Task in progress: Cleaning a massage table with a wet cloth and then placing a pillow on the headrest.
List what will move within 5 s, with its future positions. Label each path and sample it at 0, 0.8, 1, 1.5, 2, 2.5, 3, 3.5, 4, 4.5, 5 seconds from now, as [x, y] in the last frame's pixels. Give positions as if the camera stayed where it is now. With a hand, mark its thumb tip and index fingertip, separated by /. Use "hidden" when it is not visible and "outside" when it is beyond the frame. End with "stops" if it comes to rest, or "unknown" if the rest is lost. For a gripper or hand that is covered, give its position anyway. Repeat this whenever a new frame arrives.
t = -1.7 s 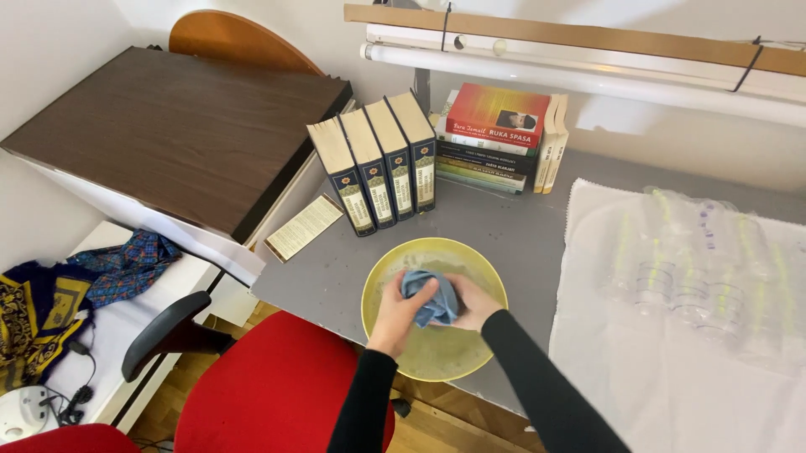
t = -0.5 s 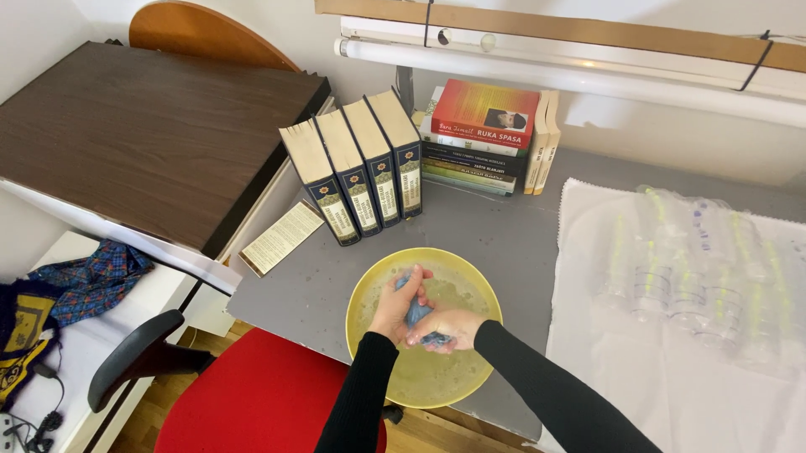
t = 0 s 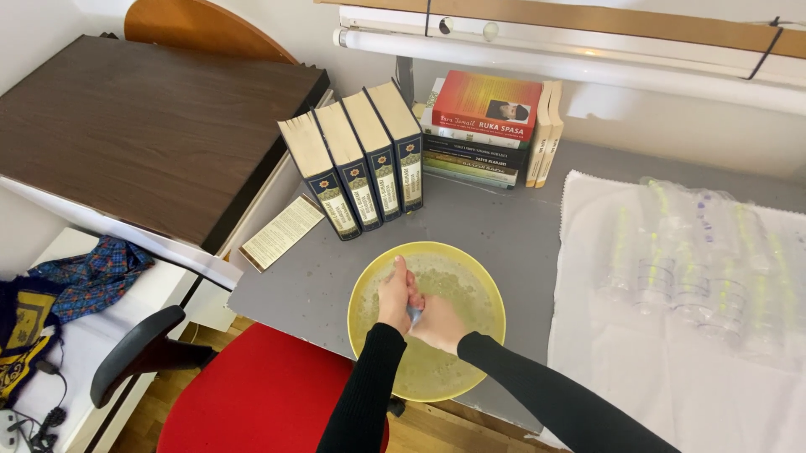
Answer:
blue cleaning cloth: [413, 315] [416, 315] [415, 319] [415, 324] [412, 326] outside outside outside outside outside outside
left hand: [397, 257]/[411, 282] [401, 261]/[407, 284] [403, 263]/[408, 286] [403, 269]/[409, 292] [365, 279]/[399, 271] [506, 441]/[485, 423] outside outside outside outside outside
right hand: [399, 329]/[417, 320] [419, 326]/[421, 307] [420, 327]/[425, 309] [423, 336]/[424, 318] [435, 356]/[421, 309] outside outside outside outside outside outside

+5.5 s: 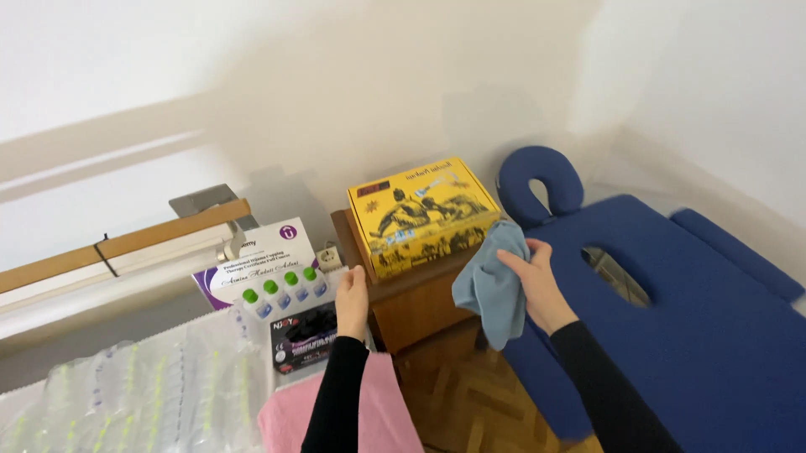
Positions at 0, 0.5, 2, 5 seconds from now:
blue cleaning cloth: [494, 284] [391, 245] [478, 212] [382, 276]
left hand: [361, 264]/[359, 270] [381, 263]/[363, 250] [371, 233]/[364, 251] unknown
right hand: [492, 248]/[520, 240] [355, 247]/[356, 221] [462, 205]/[457, 187] [356, 298]/[353, 270]

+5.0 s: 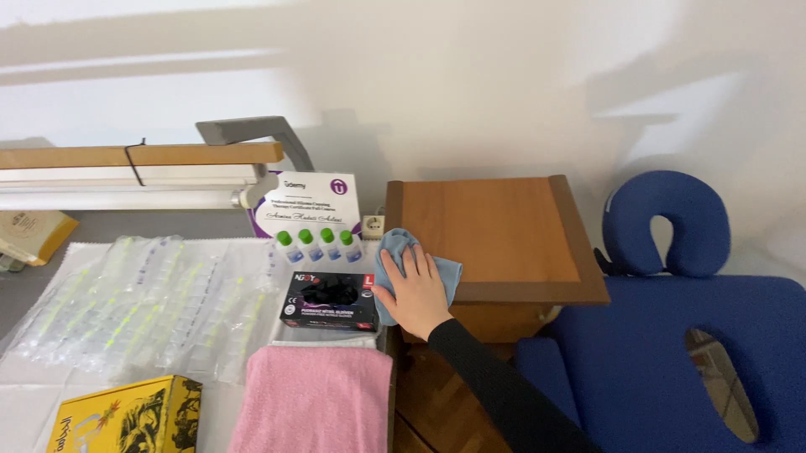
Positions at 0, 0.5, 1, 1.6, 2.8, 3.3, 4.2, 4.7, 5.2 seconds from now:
blue cleaning cloth: [413, 271] [538, 281] [568, 259] [574, 261] [344, 335] [337, 412] [559, 360] [594, 288] [596, 285]
yellow printed cardboard box: [128, 422] [128, 422] [128, 422] [128, 422] [128, 422] [128, 422] [423, 264] [488, 214] [489, 213]
right hand: [376, 284]/[386, 251] [512, 274]/[509, 249] [554, 243]/[549, 220] [564, 243]/[566, 219] [345, 313]/[339, 281] [309, 358]/[312, 368] [531, 289]/[510, 277] [575, 217]/[561, 224] [573, 227]/[561, 229]

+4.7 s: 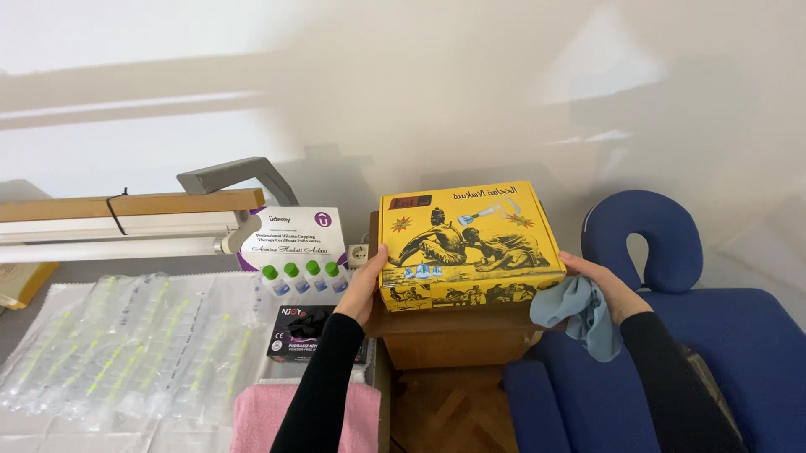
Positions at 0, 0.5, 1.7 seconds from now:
blue cleaning cloth: [576, 315] [578, 311] outside
folded pink towel: [306, 422] [306, 422] [313, 452]
left hand: [404, 232]/[398, 248] [403, 232]/[395, 246] outside
right hand: [551, 246]/[540, 251] [551, 254]/[541, 255] outside

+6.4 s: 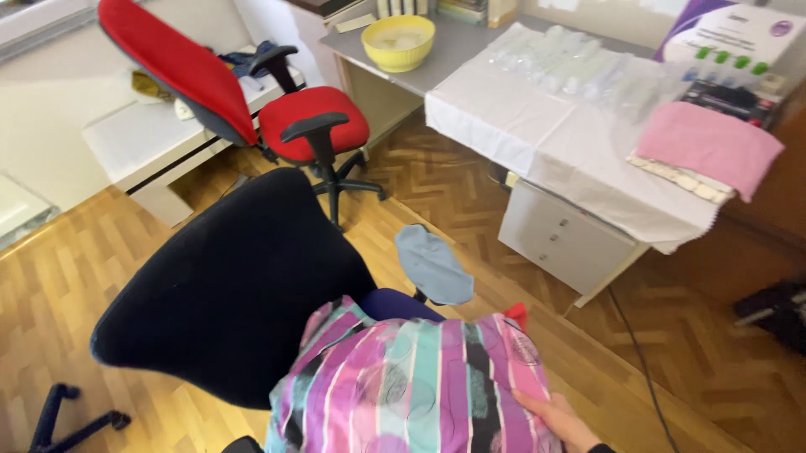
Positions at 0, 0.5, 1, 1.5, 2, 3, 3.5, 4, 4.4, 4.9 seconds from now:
pink, purple and teal striped pillow: [416, 390] [555, 406] outside outside outside outside outside outside outside outside
right hand: [513, 390]/[511, 397] [655, 427]/[657, 395] outside outside outside unknown

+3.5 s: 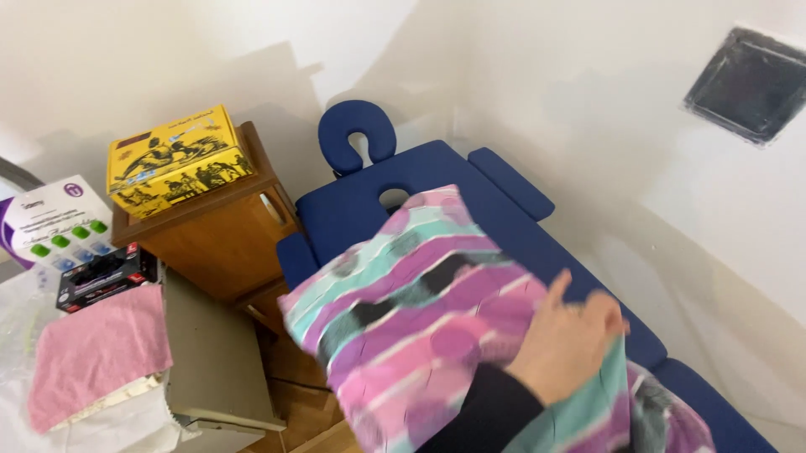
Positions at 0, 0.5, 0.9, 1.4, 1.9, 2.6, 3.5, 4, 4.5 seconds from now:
pink, purple and teal striped pillow: [466, 346] [473, 354] [464, 343] [470, 335] [453, 344] [487, 342] [478, 299] [488, 328] [498, 355]
left hand: [621, 323]/[610, 323] [396, 363]/[363, 339] [455, 372]/[421, 341] [423, 361]/[404, 342] [376, 372]/[394, 369] [385, 343]/[363, 331] [470, 303]/[452, 278] [478, 334]/[458, 300] outside

